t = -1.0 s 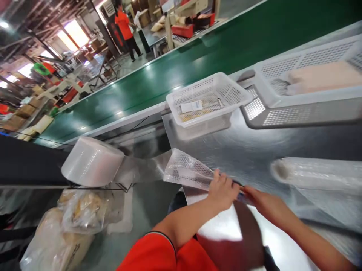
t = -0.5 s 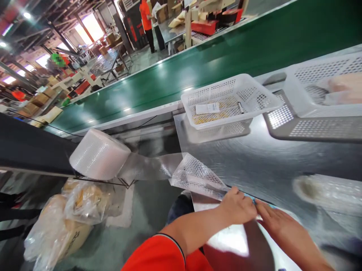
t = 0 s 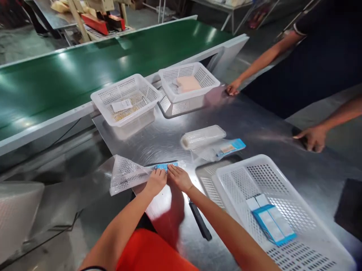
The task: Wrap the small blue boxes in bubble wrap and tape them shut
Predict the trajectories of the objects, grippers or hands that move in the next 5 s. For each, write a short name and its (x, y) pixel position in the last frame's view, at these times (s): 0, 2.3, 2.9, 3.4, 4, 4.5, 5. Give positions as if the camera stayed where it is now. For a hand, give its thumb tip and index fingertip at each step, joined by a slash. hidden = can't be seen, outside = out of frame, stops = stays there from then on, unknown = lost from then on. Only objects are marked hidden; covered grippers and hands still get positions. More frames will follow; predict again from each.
bubble wrap sheet: (130, 175) hidden hidden (129, 179) (149, 190) (149, 188) (148, 181)

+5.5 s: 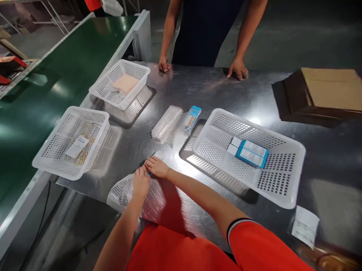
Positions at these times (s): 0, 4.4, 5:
small blue box: (146, 167) (141, 204) (147, 228)
bubble wrap sheet: (136, 196) (137, 242) (145, 259)
yellow tape dispenser: hidden (189, 223) (187, 238)
left hand: (147, 175)/(144, 165) (140, 213)/(145, 212) (147, 205)/(148, 196)
right hand: (146, 167)/(146, 166) (215, 240)/(216, 236) (209, 262)/(211, 242)

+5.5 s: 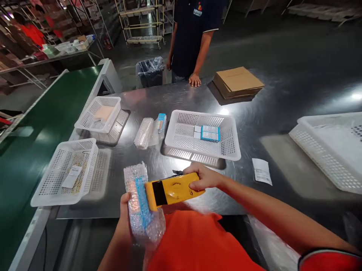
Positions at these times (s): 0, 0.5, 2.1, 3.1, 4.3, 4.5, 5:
small blue box: (139, 202) hidden (135, 191) (145, 166) (144, 170) stops
bubble wrap sheet: (148, 226) hidden (149, 223) (146, 194) (147, 207) stops
yellow tape dispenser: (174, 190) (178, 190) (204, 182) (302, 171) (278, 184) stops
black utility knife: (178, 172) (178, 172) (178, 172) (178, 172) (131, 177) (135, 190) (134, 192)
right hand: (190, 189)/(194, 184) (183, 192)/(189, 185) (198, 179)/(212, 187) (280, 171)/(283, 167) (145, 176)/(145, 177) (152, 186)/(153, 186) (152, 188)/(152, 187)

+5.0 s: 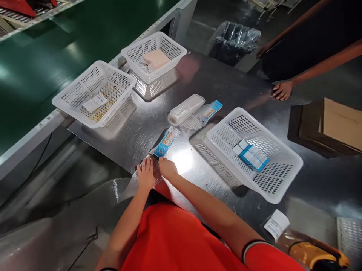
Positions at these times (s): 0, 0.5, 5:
bubble wrap sheet: (148, 175) (152, 176) (179, 141)
black utility knife: (156, 157) (202, 181) (215, 176)
left hand: (153, 172)/(151, 160) (155, 171)/(150, 160) (157, 133)/(153, 135)
right hand: (162, 163)/(161, 161) (206, 184)/(203, 184) (206, 169)/(194, 159)

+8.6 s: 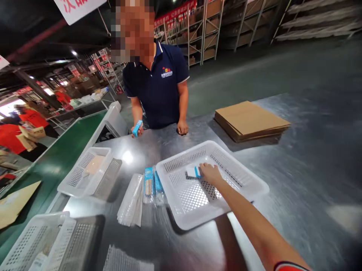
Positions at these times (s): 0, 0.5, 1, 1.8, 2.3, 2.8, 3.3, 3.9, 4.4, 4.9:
small blue box: (196, 172) (228, 230) (220, 266) outside outside outside outside (223, 265) outside outside
small blue box: (137, 128) (137, 128) (137, 128) (137, 128) (182, 179) (187, 171) outside outside outside outside
bubble wrap sheet: (127, 261) (127, 261) outside hidden hidden outside outside outside outside outside
right hand: (202, 171)/(199, 167) (231, 215)/(214, 216) outside/(222, 247) (205, 191)/(208, 180) (196, 177)/(187, 169) (193, 177)/(193, 167) outside outside/(233, 260) outside outside

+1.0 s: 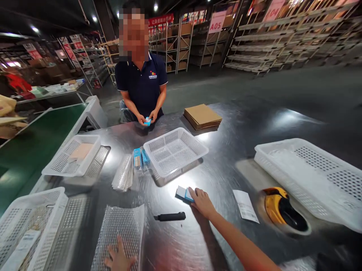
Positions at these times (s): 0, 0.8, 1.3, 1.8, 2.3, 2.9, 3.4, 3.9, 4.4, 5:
small blue box: (186, 196) (193, 198) (193, 198) (193, 198) (193, 198) (188, 201) (189, 201) (126, 224) (127, 239) (127, 248)
small blue box: (147, 121) (147, 121) (164, 153) (168, 145) (206, 197) (187, 195) (188, 198) (116, 224) (108, 245) (109, 248)
bubble wrap sheet: (120, 237) hidden hidden (121, 240) (116, 248) (117, 255) (117, 255) (114, 265) stops
right hand: (193, 201)/(187, 190) (179, 157)/(180, 151) (172, 153)/(167, 149) (171, 152)/(171, 146) (201, 201)/(203, 200) (198, 208)/(193, 195) (192, 209)/(191, 200) (132, 236)/(132, 219) (138, 230)/(128, 227) (133, 233)/(124, 233)

